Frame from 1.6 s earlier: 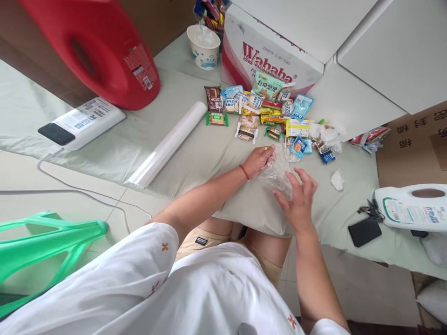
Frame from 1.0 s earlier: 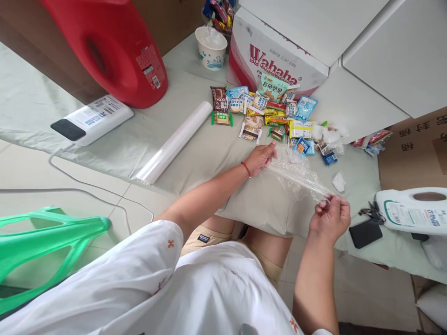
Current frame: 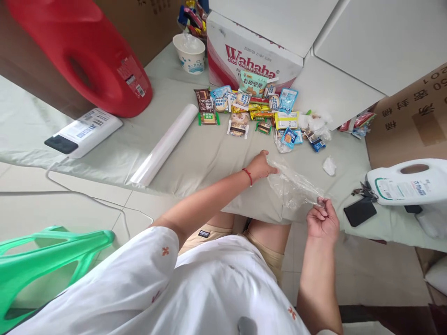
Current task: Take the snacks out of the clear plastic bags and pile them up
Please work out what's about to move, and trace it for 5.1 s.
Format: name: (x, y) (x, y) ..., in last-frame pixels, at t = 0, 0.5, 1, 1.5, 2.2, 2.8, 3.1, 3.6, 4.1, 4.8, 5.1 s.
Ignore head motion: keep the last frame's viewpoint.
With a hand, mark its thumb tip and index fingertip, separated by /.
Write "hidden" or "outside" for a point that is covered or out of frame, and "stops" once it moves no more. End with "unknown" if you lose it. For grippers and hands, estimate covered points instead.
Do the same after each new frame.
clear plastic wrap sheet: (293, 186) (280, 210) (266, 201) (260, 187) (268, 186) (272, 184) (265, 183) (249, 188) stops
yellow snack packet: (287, 120) (287, 120) (287, 120) (287, 120) (287, 120) (287, 120) (287, 120) (283, 120) (307, 132) (269, 180) (267, 182)
left hand: (284, 172)/(270, 153) (256, 191)/(256, 179) (254, 187)/(252, 178) (236, 146)/(229, 135) (254, 175)/(254, 160) (250, 159)/(252, 149) (244, 162)/(248, 151) (245, 163)/(248, 151) stops
right hand: (328, 197)/(327, 203) (335, 218)/(333, 212) (286, 182)/(285, 182) (290, 163)/(291, 167) (290, 181)/(292, 174) (230, 214)/(228, 193) (234, 233)/(226, 214) (286, 122)/(289, 108) (305, 129)/(307, 128) (276, 172)/(280, 171) (272, 138)/(271, 139)

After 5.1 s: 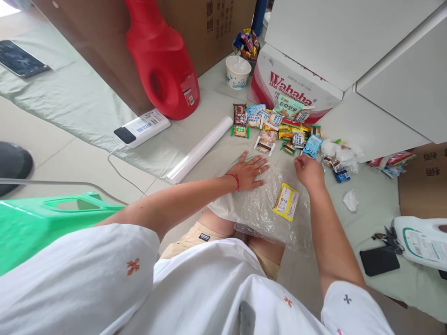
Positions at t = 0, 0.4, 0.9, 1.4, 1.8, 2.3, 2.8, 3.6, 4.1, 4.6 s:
clear plastic wrap sheet: (265, 207) (265, 207) (265, 207) (265, 207) (265, 207) (277, 202) (294, 210) (302, 218) (301, 219) (300, 224)
yellow snack packet: (286, 202) (286, 202) (286, 202) (286, 202) (286, 202) (286, 202) (286, 202) (286, 202) (286, 202) (286, 216)
mint green snack packet: (288, 107) (279, 113) (275, 115) (311, 155) (293, 199) (293, 207) (293, 207) (293, 207) (293, 207) (293, 214)
left hand: (266, 181)/(271, 167) (266, 181)/(271, 167) (266, 181)/(271, 168) (265, 181)/(271, 167) (266, 181)/(272, 167) (268, 167)/(263, 158) (275, 163)/(273, 165) (297, 202)/(301, 205) (296, 206)/(295, 210) (297, 206)/(297, 206)
right hand: (298, 161)/(295, 160) (279, 137)/(277, 130) (274, 126)/(282, 110) (313, 158)/(313, 157) (297, 203)/(302, 203) (247, 221)/(246, 210) (288, 234)/(286, 230) (309, 238)/(304, 234) (305, 251)/(303, 250) (314, 208)/(317, 211)

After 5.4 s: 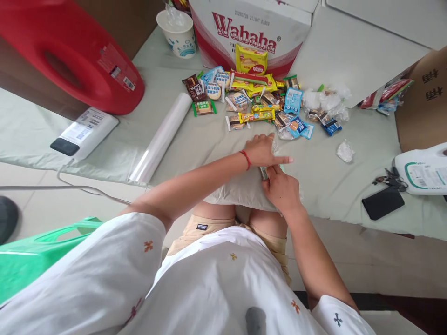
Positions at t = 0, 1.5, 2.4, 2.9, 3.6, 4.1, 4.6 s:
clear plastic wrap sheet: (271, 167) (265, 176) (275, 188) (271, 194) (269, 184) stops
yellow snack packet: hidden (258, 175) (268, 175) (266, 182) (266, 190) stops
mint green snack packet: (265, 171) (264, 175) (270, 176) (268, 179) stops
left hand: (288, 159)/(272, 135) (264, 155)/(258, 153) (267, 176)/(269, 169) (265, 177)/(273, 177) (263, 182)/(274, 183) (262, 174)/(263, 170) (260, 172)/(264, 175)
right hand: (269, 180)/(265, 171) (267, 181)/(266, 173) (288, 181)/(294, 174) (298, 217)/(302, 203) (274, 174)/(273, 176) (270, 173)/(274, 175) (278, 171)/(277, 169)

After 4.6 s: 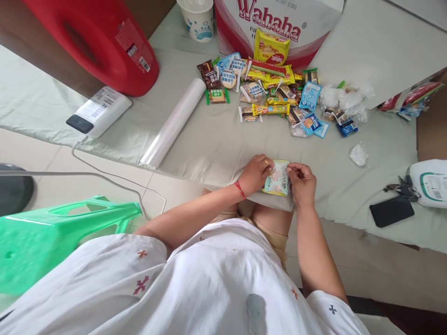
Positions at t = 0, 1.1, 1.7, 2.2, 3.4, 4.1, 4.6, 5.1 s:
clear plastic wrap sheet: (277, 178) (282, 163) (292, 160) (277, 169) outside (424, 92) stops
yellow snack packet: (275, 184) (280, 166) (295, 160) (278, 168) outside (427, 88) stops
mint green snack packet: (277, 177) (282, 157) (280, 159) (264, 172) (436, 102) hidden hidden hidden
crumpled clear plastic wrap: (358, 154) (358, 154) (358, 154) (358, 154) (358, 154) (358, 154) (378, 119) (281, 185)
left hand: (269, 168)/(273, 170) (276, 169)/(276, 162) (257, 141)/(262, 159) (265, 151)/(276, 156) (227, 164)/(227, 159) (214, 164)/(218, 157) (214, 167)/(220, 162) (280, 179)/(271, 177)
right hand: (288, 168)/(287, 166) (291, 175)/(286, 165) (296, 170)/(295, 170) (285, 178)/(280, 176) outside/(446, 127) unknown

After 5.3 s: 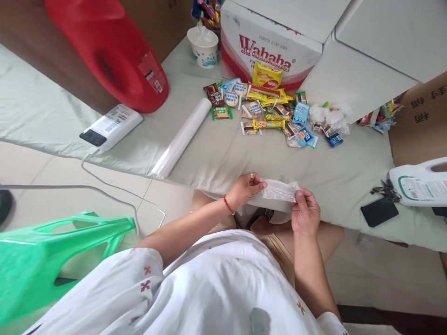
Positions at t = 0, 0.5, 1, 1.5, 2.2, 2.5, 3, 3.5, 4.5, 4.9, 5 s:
crumpled clear plastic wrap: (280, 191) (281, 215) (287, 217) (279, 188) (301, 183) (297, 177) (296, 178) (293, 196) (269, 186) (259, 176) (266, 181)
left hand: (271, 185)/(261, 186) (274, 212)/(274, 212) (289, 193)/(278, 202) (274, 186)/(271, 187) (297, 211)/(285, 196) (291, 194)/(290, 193) (296, 193)/(288, 196) (261, 170)/(254, 174) (245, 169)/(240, 172) (272, 191)/(267, 191) (273, 186)/(269, 187)
right hand: (299, 191)/(299, 191) (299, 197)/(290, 198) (292, 199)/(289, 195) (302, 197)/(298, 198) (306, 195)/(287, 190) (303, 197)/(286, 189) (297, 196)/(285, 183) (328, 193)/(317, 200) (274, 183)/(273, 187) (274, 188)/(269, 188) (273, 188)/(268, 188)

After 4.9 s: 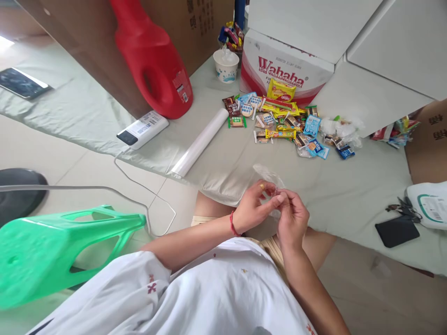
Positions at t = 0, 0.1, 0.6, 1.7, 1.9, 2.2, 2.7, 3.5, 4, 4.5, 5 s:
crumpled clear plastic wrap: (271, 181) (277, 185) (278, 186) (290, 179) (286, 184) (288, 185) (282, 189) (296, 188) (302, 187) (303, 186) (312, 186)
left hand: (282, 197)/(277, 197) (283, 192)/(279, 194) (250, 164)/(248, 173) (268, 179)/(267, 184) (253, 195)/(254, 201) (263, 179)/(259, 178) (262, 197)/(263, 172) (284, 190)/(286, 182) (280, 205)/(283, 180) (279, 190)/(277, 184) (292, 195)/(291, 185)
right hand: (284, 195)/(278, 195) (283, 195)/(277, 195) (315, 187)/(311, 193) (320, 171)/(322, 175) (319, 167)/(320, 170) (317, 159)/(321, 160) (303, 195)/(323, 180) (316, 198)/(325, 190) (335, 196)/(344, 192) (329, 196)/(338, 194) (327, 196)/(335, 194)

